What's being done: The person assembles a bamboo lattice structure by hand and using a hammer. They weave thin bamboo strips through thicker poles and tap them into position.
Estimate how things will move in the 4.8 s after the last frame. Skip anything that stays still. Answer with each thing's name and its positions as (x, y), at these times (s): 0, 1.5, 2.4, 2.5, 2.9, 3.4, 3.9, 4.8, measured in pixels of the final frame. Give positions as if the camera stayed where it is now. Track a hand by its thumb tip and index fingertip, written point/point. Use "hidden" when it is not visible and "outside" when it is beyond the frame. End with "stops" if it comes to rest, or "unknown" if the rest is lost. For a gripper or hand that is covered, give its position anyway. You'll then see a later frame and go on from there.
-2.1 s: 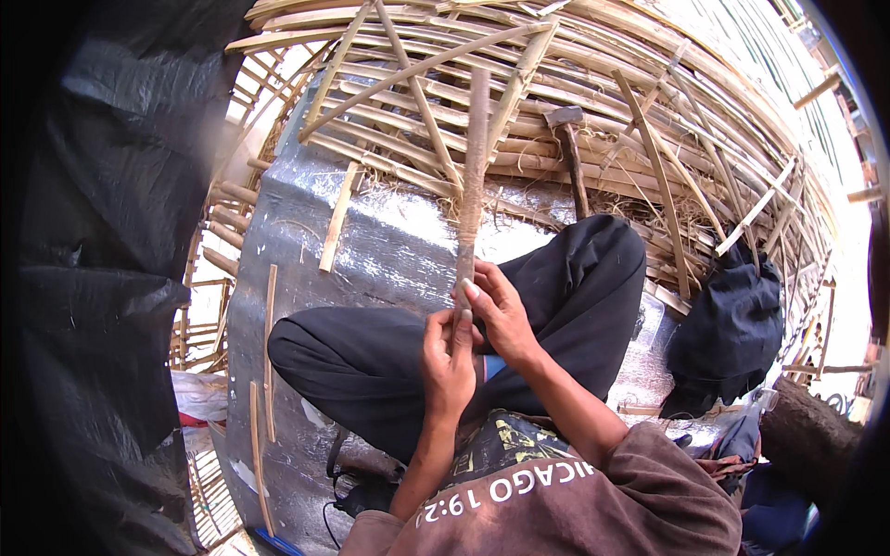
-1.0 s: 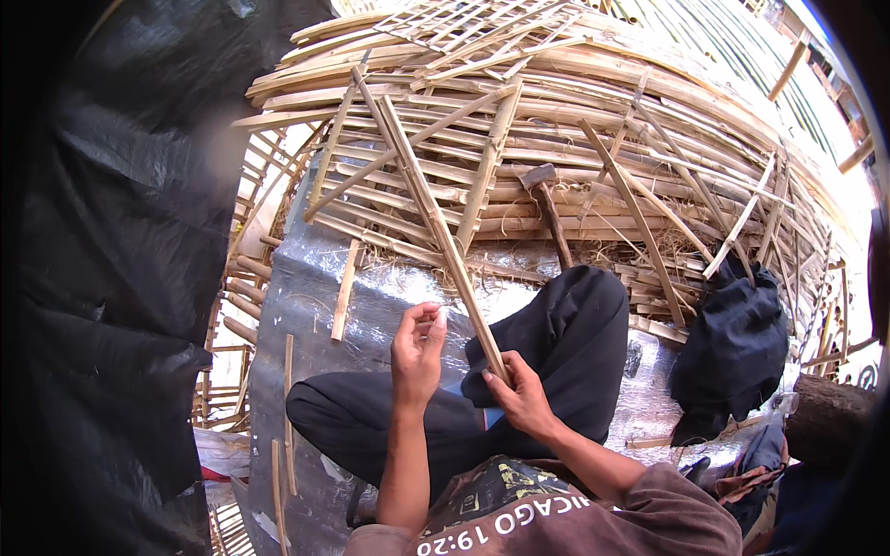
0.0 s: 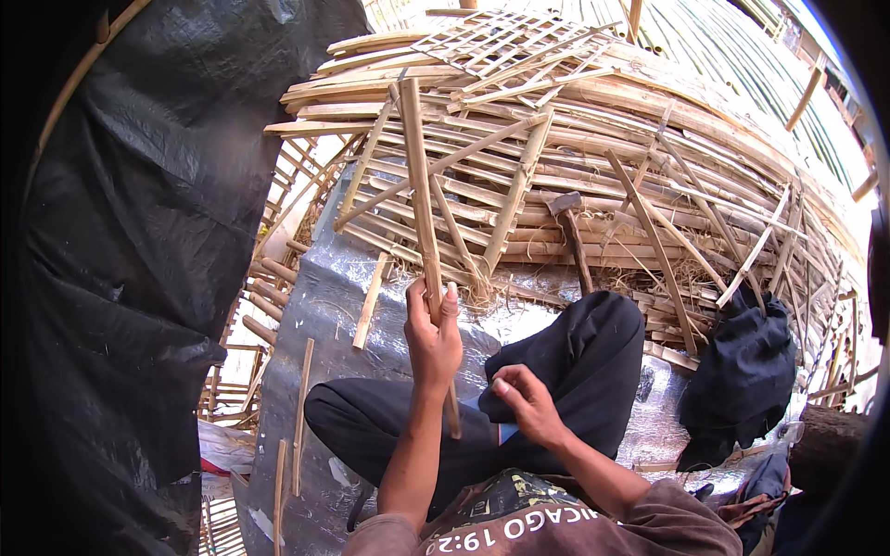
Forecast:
split bamboo strip: (428, 257) (467, 218) (483, 256) stops
hammer with wooden handle: (573, 235) (566, 235) (602, 204) (595, 204) (554, 234) (552, 241) (554, 257) (564, 247)
left hand: (450, 292)/(438, 282) (466, 231)/(457, 225) (485, 261)/(474, 255) (485, 261)/(473, 255) (488, 260)/(474, 259) (488, 263)/(475, 260) (488, 257)/(471, 251) (485, 255)/(471, 256)
right hand: (498, 385)/(495, 381) (569, 274)/(579, 258) (600, 240)/(608, 237) (596, 240)/(602, 239) (576, 258)/(582, 255) (571, 265)/(578, 259) (581, 276)/(581, 270) (584, 270)/(587, 267)

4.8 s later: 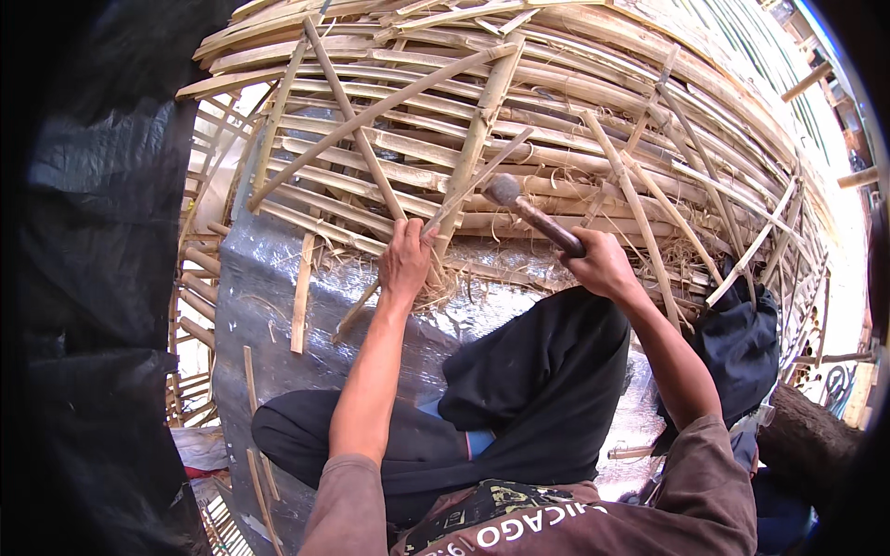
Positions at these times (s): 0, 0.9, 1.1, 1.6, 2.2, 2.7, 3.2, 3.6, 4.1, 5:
split bamboo strip: (431, 227) (421, 306) (442, 359) (454, 394) (458, 374) (452, 364) (470, 377) (482, 383) (501, 393) (507, 407)
left hand: (436, 229)/(418, 229) (406, 336)/(394, 332) (422, 384)/(410, 377) (443, 422)/(444, 419) (451, 393)/(466, 401) (443, 384)/(465, 399) (460, 394)/(476, 405) (469, 402)/(485, 415) (483, 423)/(497, 432) (486, 432)/(499, 441)
right hand: (566, 255)/(569, 248) (552, 218)/(536, 225) (510, 287)/(533, 289) (462, 309)/(488, 324) (452, 299)/(471, 312) (447, 294)/(461, 297) (471, 304)/(484, 273) (471, 328)/(500, 294) (503, 335)/(528, 306) (517, 347)/(539, 327)

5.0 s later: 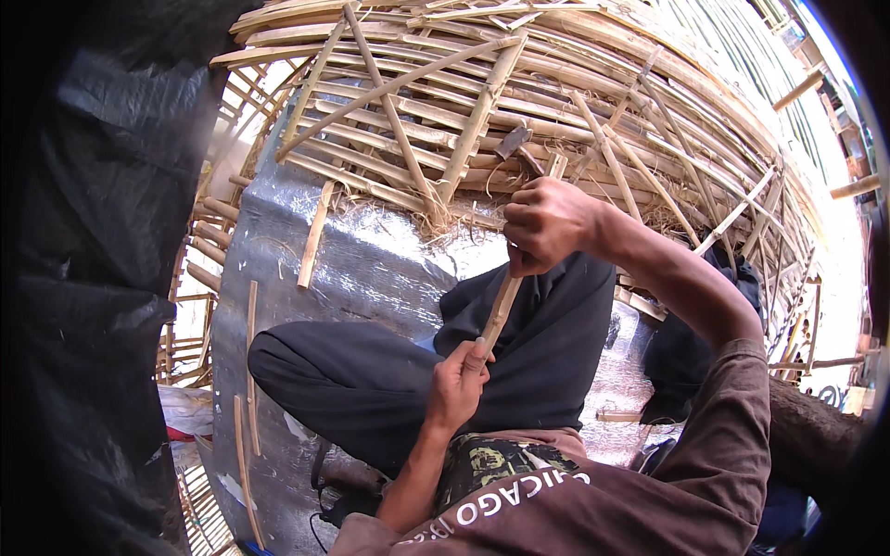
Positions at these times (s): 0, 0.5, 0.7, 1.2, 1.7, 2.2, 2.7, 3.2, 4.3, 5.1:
split bamboo strip: (498, 317) (474, 305) (469, 307) (465, 303) (470, 301) (447, 306) (431, 308) (424, 310) (415, 313) (378, 307)
left hand: (478, 344)/(489, 363) (463, 330)/(474, 343) (460, 329)/(468, 342) (456, 321)/(464, 337) (458, 324)/(466, 336) (441, 318)/(451, 331) (423, 317)/(437, 330) (419, 318)/(432, 329) (410, 315)/(426, 327) (360, 153)/(374, 157)
right hand: (508, 255)/(527, 237) (477, 242)/(500, 240) (476, 237)/(492, 245) (476, 251)/(486, 250) (478, 243)/(490, 244) (452, 242)/(464, 246) (428, 250)/(439, 252) (415, 240)/(431, 251) (404, 239)/(417, 256) (371, 254)/(386, 259)

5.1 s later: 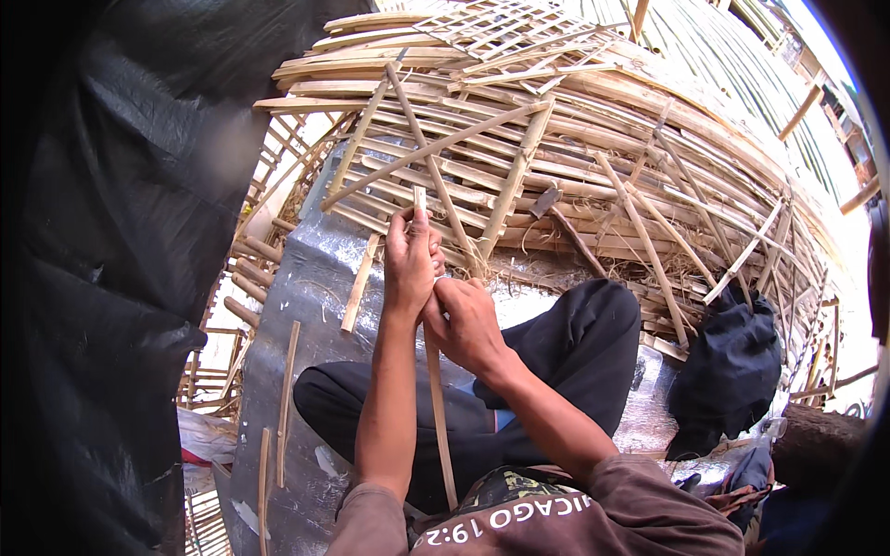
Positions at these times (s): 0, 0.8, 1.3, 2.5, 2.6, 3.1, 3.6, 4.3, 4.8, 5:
split bamboo strip: (431, 347) (423, 339) (430, 339) (448, 345) (449, 344) (452, 344) (454, 342) (446, 341) (431, 345) (438, 346)
left hand: (419, 210)/(429, 214) (393, 215)/(434, 208) (401, 224)/(427, 205) (467, 231)/(431, 202) (468, 231)/(433, 205) (474, 229)/(434, 198) (475, 232)/(436, 199) (454, 230)/(438, 204) (409, 224)/(443, 219) (422, 229)/(448, 218)
right hand: (427, 301)/(440, 305) (425, 363)/(441, 341) (429, 365)/(444, 339) (453, 351)/(447, 327) (454, 350)/(447, 325) (458, 346)/(450, 323) (459, 347)/(451, 324) (469, 333)/(450, 325) (458, 341)/(443, 357) (455, 337)/(445, 364)

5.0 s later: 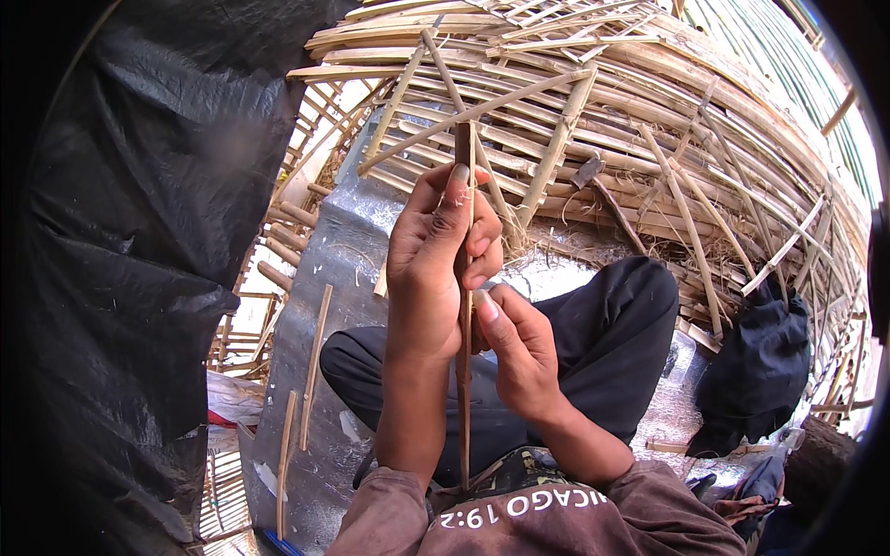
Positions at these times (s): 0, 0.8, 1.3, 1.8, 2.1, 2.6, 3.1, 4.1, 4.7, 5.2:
split bamboo strip: (466, 313) (443, 314) (440, 319) (437, 321) (450, 320) (458, 320) (457, 320) (446, 323) stops
left hand: (454, 186)/(483, 176) (410, 183)/(451, 176) (400, 192)/(446, 182) (398, 199)/(442, 188) (415, 198)/(461, 188) (424, 201)/(474, 193) (421, 199)/(478, 194) (421, 198)/(464, 188) (410, 202)/(451, 181) (420, 197)/(462, 181)
right hand: (485, 304)/(474, 332) (459, 295)/(455, 327) (456, 312)/(448, 337) (460, 328)/(452, 316) (477, 327)/(461, 330) (480, 336)/(476, 331) (459, 349)/(470, 331) (462, 332)/(475, 350) (474, 342)/(467, 324) (474, 338)/(461, 329)

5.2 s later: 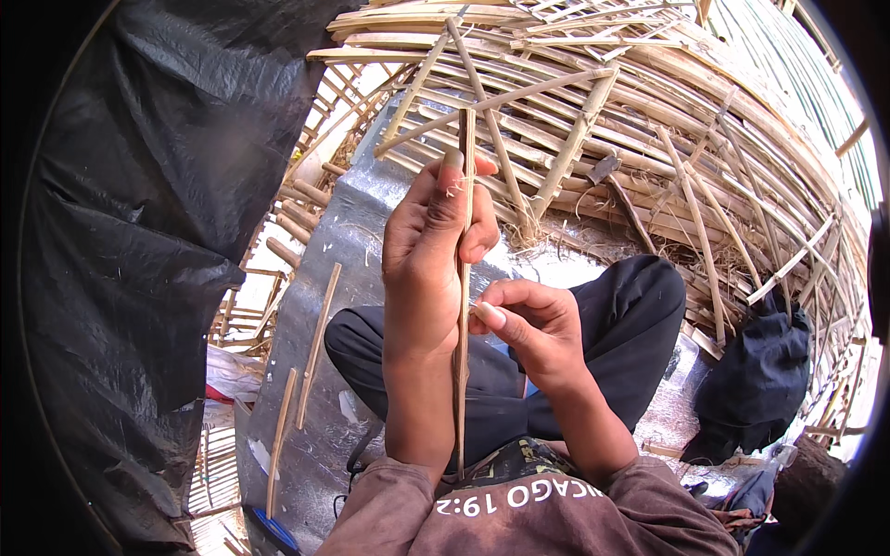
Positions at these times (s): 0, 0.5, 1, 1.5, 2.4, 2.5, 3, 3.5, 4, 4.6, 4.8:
split bamboo strip: (463, 299) (472, 299) (471, 296) (473, 297) (471, 296) (476, 296) (491, 297) (491, 297) (484, 296) stops
left hand: (448, 167)/(489, 157) (462, 170)/(503, 162) (456, 168)/(504, 165) (463, 169)/(504, 161) (470, 167)/(489, 159) (479, 169)/(494, 159) (501, 177)/(505, 159) (500, 177)/(509, 163) (479, 182)/(518, 168) (470, 176)/(514, 168) (471, 176)/(513, 167)
right hand: (488, 317)/(475, 307) (497, 313)/(480, 309) (496, 313)/(478, 309) (503, 307)/(483, 305) (509, 315)/(484, 306) (508, 317)/(482, 306) (514, 316)/(493, 308) (513, 313)/(496, 314) (512, 321)/(493, 316) (505, 317)/(488, 313) (505, 317)/(489, 314)

